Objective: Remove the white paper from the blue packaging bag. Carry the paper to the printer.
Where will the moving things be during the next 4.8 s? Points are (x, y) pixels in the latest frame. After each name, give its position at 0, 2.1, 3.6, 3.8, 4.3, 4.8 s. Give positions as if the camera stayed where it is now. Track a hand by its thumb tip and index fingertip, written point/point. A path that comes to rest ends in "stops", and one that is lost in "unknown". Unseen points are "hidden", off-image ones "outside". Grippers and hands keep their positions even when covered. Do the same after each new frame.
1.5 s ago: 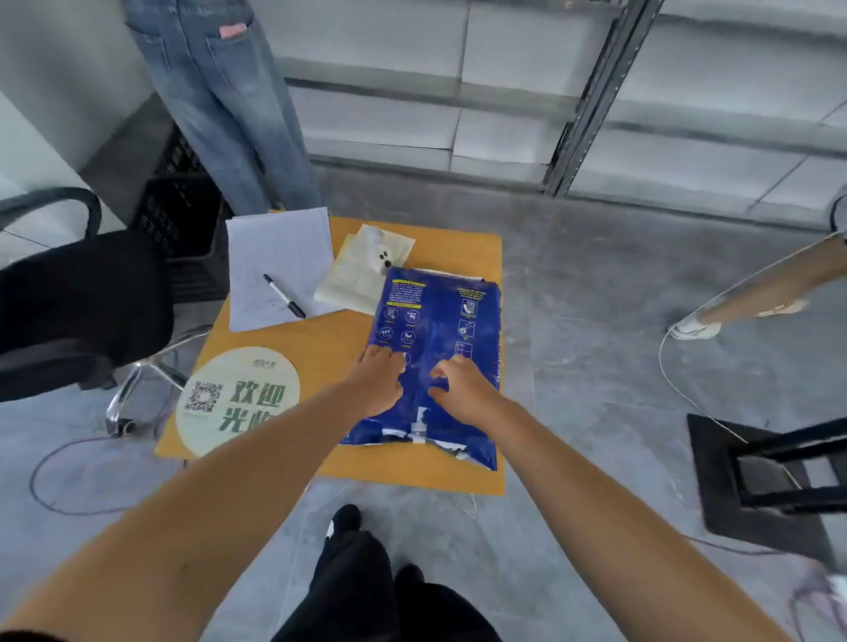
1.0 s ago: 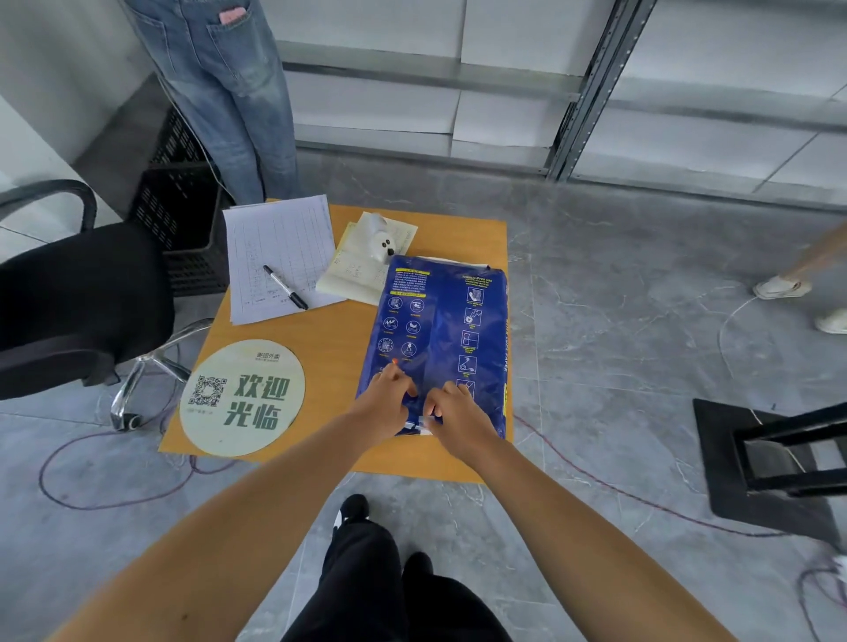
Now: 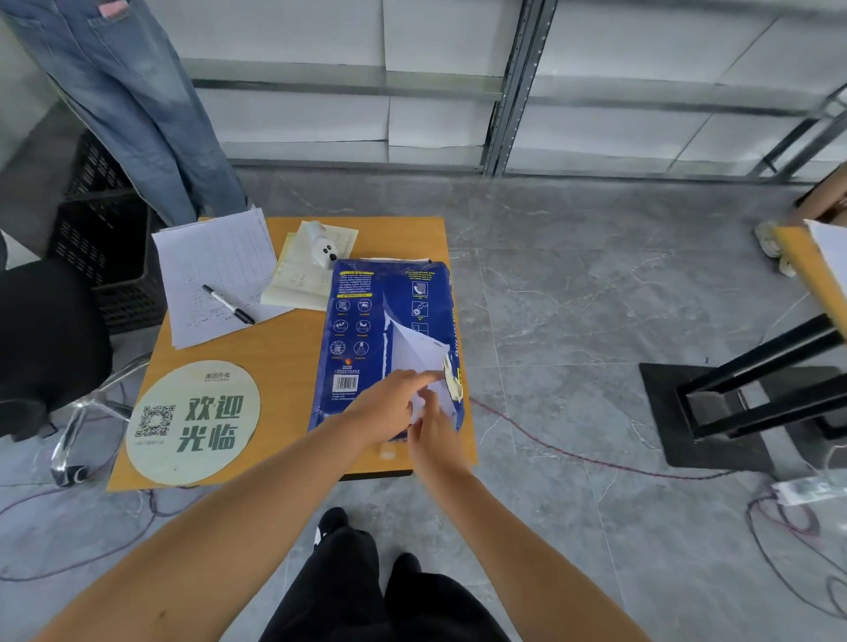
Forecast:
blue paper packaging bag: (388, 344) (390, 322) (394, 304) stops
stack of white paper: hidden (387, 375) (390, 388) (388, 389) (390, 404) (393, 408)
left hand: (411, 396)/(443, 370) (323, 412)/(325, 410) (327, 433)/(321, 423) (330, 422)/(327, 418) (348, 450)/(353, 439) (341, 409)/(341, 412)
right hand: (417, 417)/(419, 389) (450, 391)/(452, 385) (434, 412)/(441, 407) (441, 405)/(441, 412) (447, 436)/(440, 448) (437, 413)/(439, 412)

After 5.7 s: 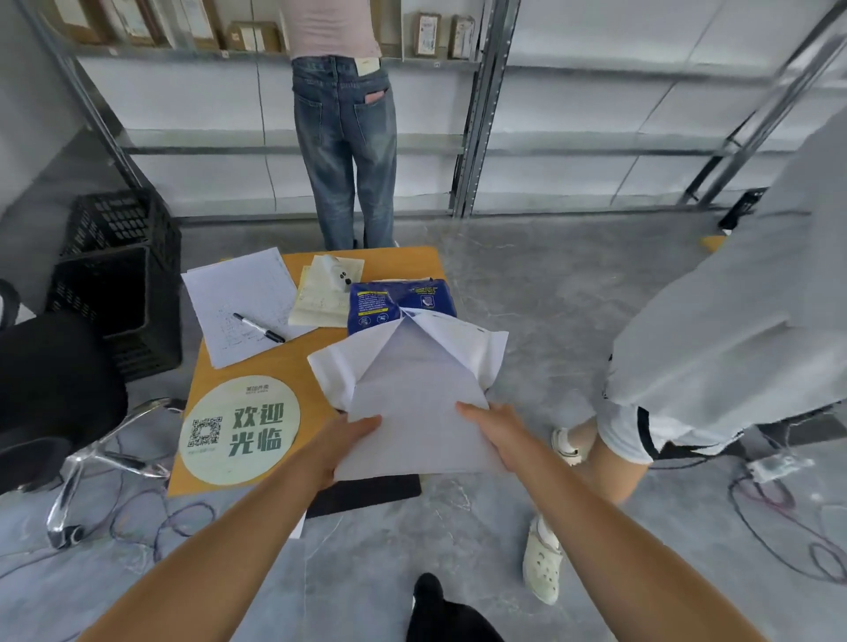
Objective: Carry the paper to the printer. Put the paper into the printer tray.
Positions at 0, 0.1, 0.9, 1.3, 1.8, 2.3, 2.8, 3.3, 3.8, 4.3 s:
stack of white paper: (416, 404) (411, 412) (549, 548) outside hidden hidden hidden hidden hidden hidden
left hand: (384, 418)/(378, 414) (378, 431)/(375, 427) (464, 507)/(477, 490) outside unknown
right hand: (454, 407)/(460, 411) (456, 419)/(460, 423) (682, 622)/(677, 570) outside unknown

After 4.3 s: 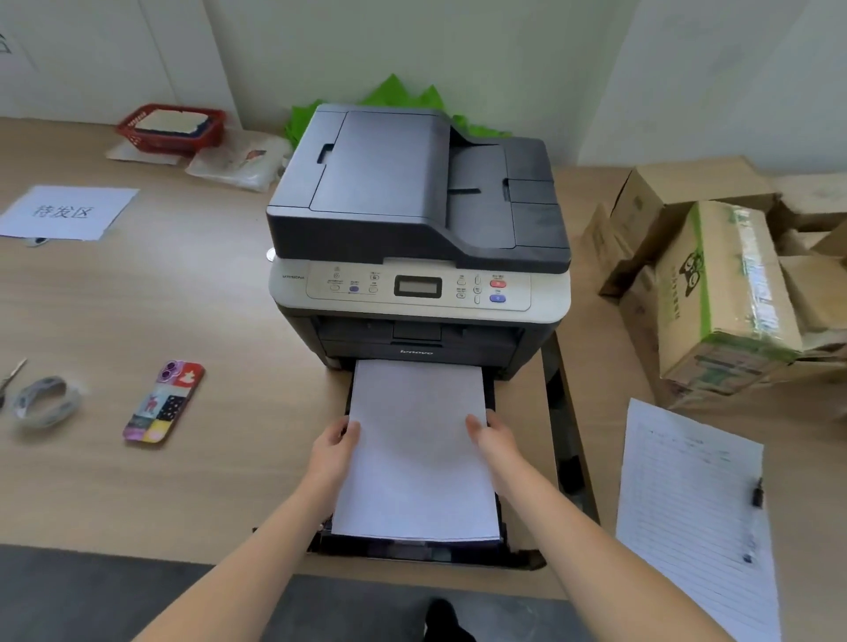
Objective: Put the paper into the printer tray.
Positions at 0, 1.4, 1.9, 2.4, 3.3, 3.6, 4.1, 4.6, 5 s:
stack of white paper: (417, 447) (418, 430) stops
left hand: (357, 424)/(364, 426) (409, 486)/(364, 407) (379, 495)/(357, 412) (358, 499)/(357, 414) (326, 468)/(337, 443) (323, 478)/(334, 440) (345, 483)/(337, 442) (342, 488)/(347, 448) (386, 521)/(346, 454)
right hand: (471, 416)/(484, 412) (423, 493)/(473, 409) (439, 500)/(470, 414) (445, 505)/(466, 412) (499, 480)/(498, 452) (499, 482)/(496, 452) (496, 480)/(497, 447) (492, 475)/(491, 456) (463, 489)/(478, 459)

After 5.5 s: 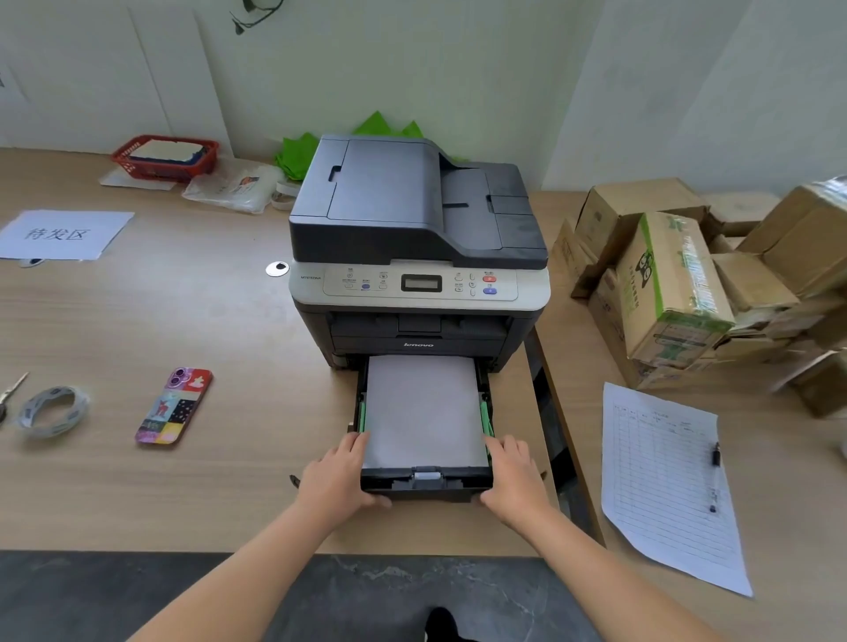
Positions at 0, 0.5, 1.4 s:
stack of white paper: (423, 409) (422, 388) hidden
black printer paper tray: (425, 437) (420, 411) (419, 372)
left hand: (395, 499)/(366, 426) (373, 481)/(373, 474) (379, 388)/(381, 384)
right hand: (480, 493)/(486, 432) (463, 473)/(454, 469) (466, 385)/(457, 390)

